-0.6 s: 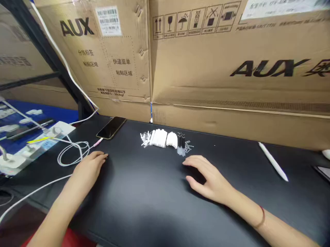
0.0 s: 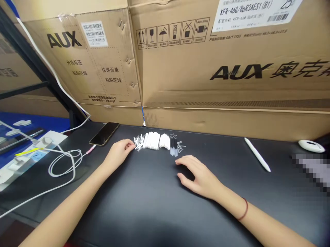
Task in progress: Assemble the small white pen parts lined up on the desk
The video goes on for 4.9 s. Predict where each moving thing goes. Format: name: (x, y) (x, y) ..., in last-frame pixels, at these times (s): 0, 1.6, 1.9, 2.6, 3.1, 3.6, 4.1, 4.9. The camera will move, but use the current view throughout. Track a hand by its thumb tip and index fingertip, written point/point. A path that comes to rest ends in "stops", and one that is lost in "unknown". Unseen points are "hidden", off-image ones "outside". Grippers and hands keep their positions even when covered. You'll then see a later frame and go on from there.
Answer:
white pen rear barrel: (253, 148) (253, 149) (252, 149) (199, 154) (181, 157) (186, 162) (183, 161) (173, 152)
white tapered pen front section: (265, 164) hidden hidden hidden (189, 157) (194, 162) (198, 153) (179, 140)
right hand: (181, 174)/(176, 166) (252, 156)/(252, 155) (252, 156)/(251, 155) (217, 161)/(211, 159) (193, 156)/(192, 162) (195, 162)/(194, 171) (195, 154)/(195, 160) (177, 144)/(178, 140)

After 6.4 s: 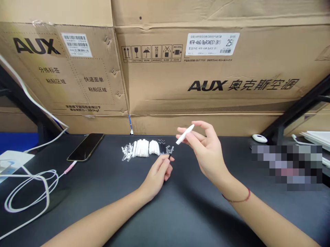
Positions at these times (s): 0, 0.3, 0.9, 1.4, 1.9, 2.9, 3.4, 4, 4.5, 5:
white pen rear barrel: hidden hidden hidden hidden hidden hidden hidden (162, 162) (177, 161) (183, 156)
white tapered pen front section: (185, 134) (172, 155) (168, 142) hidden hidden hidden hidden hidden hidden hidden
black ink refill: (170, 155) (161, 154) (162, 155) (167, 156) (164, 154) (172, 153) (168, 147) hidden hidden hidden
left hand: (170, 158)/(172, 162) (172, 157)/(172, 163) (166, 158)/(166, 163) (166, 160)/(170, 163) (166, 155)/(168, 162) (171, 155)/(174, 162) (170, 158)/(172, 166) (161, 149)/(163, 153) (175, 166)/(174, 166) (169, 160)/(173, 164)
right hand: (187, 133)/(191, 124) (173, 152)/(172, 145) (166, 150)/(166, 136) (153, 156)/(152, 141) (167, 138)/(166, 143) (173, 159)/(168, 157) (166, 143)/(168, 137) (170, 157)/(169, 158) (179, 154)/(174, 155) (185, 148)/(180, 147)

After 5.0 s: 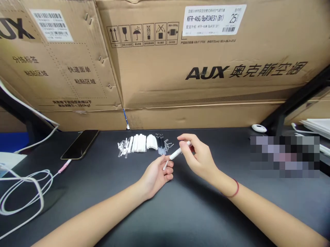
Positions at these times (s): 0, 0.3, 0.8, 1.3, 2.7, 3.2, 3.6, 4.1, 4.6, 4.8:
white pen rear barrel: (179, 151) (178, 151) (178, 151) (179, 150) (176, 151) (146, 170) (138, 145) (131, 145) hidden hidden
small white pen clicker piece: (166, 165) (164, 167) (122, 147) hidden hidden hidden hidden hidden hidden hidden
left hand: (166, 155)/(170, 159) (170, 160)/(173, 159) (120, 142)/(125, 146) (124, 147)/(127, 146) (119, 143)/(118, 148) (152, 159)/(154, 171) (113, 133)/(125, 139) (107, 138)/(113, 139) (111, 141)/(115, 138) (127, 150)/(130, 151)
right hand: (181, 144)/(177, 142) (181, 146)/(179, 141) (180, 144)/(179, 145) (181, 142)/(180, 144) (177, 150)/(181, 147) (149, 191)/(144, 158) (137, 161)/(134, 135) (127, 158)/(124, 134) (140, 162)/(138, 161) (167, 183)/(167, 188)

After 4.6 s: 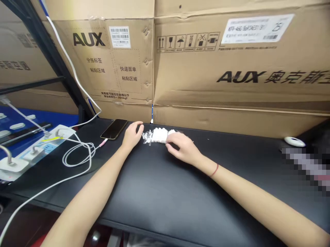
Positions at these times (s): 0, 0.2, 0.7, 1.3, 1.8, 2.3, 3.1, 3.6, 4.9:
left hand: (142, 126)/(143, 125) (156, 134)/(156, 136) (198, 166)/(190, 170) (202, 172)/(198, 173) (199, 171)/(196, 172) (199, 172)/(196, 173) (173, 144)/(172, 147) (147, 143)/(144, 143) (173, 147)/(171, 148)
right hand: (167, 145)/(164, 145) (189, 167)/(188, 171) (201, 161)/(202, 165) (202, 163)/(198, 160) (202, 164)/(198, 159) (202, 164)/(198, 160) (205, 165)/(201, 164) (208, 163)/(205, 166) (196, 165)/(195, 167)

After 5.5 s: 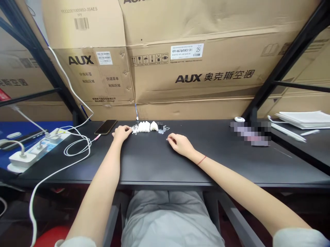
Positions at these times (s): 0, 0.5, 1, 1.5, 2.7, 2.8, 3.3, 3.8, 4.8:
small white pen clicker piece: hidden (127, 131) (160, 131) (168, 135) stops
left hand: (132, 129)/(131, 130) (126, 133)/(127, 135) (159, 133)/(159, 133) (166, 136)/(167, 137) (168, 135)/(166, 133) (168, 134)/(166, 131) (169, 135)/(167, 130) (170, 135)/(169, 131) (140, 124)/(144, 118)
right hand: (169, 139)/(169, 142) (170, 140)/(169, 143) (172, 136)/(167, 136) (171, 136)/(168, 136) (170, 137)/(167, 136) (170, 137)/(167, 136) (169, 138)/(168, 133) (168, 139)/(167, 134) (168, 138)/(168, 137)

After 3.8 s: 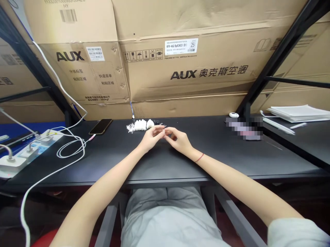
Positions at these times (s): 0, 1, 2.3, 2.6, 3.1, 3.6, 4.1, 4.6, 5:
small white pen clicker piece: (164, 132) (165, 132) (164, 133) (164, 133) (164, 133) (166, 127) (174, 122) hidden hidden
white pen rear barrel: hidden hidden hidden hidden (134, 124) (147, 127) (165, 131) (169, 133) (170, 134)
left hand: (166, 133)/(165, 128) (136, 123)/(140, 116) (135, 131)/(139, 118) (135, 131)/(139, 118) (134, 132)/(140, 118) (152, 126)/(153, 118) (167, 129)/(170, 125) (169, 133)/(172, 131) (171, 135)/(173, 134)
right hand: (165, 136)/(163, 132) (165, 136)/(165, 135) (165, 137)/(164, 135) (165, 138)/(164, 136) (165, 138)/(164, 136) (165, 132)/(166, 129) (172, 124)/(176, 123) (173, 125)/(176, 124) (173, 126)/(175, 126)

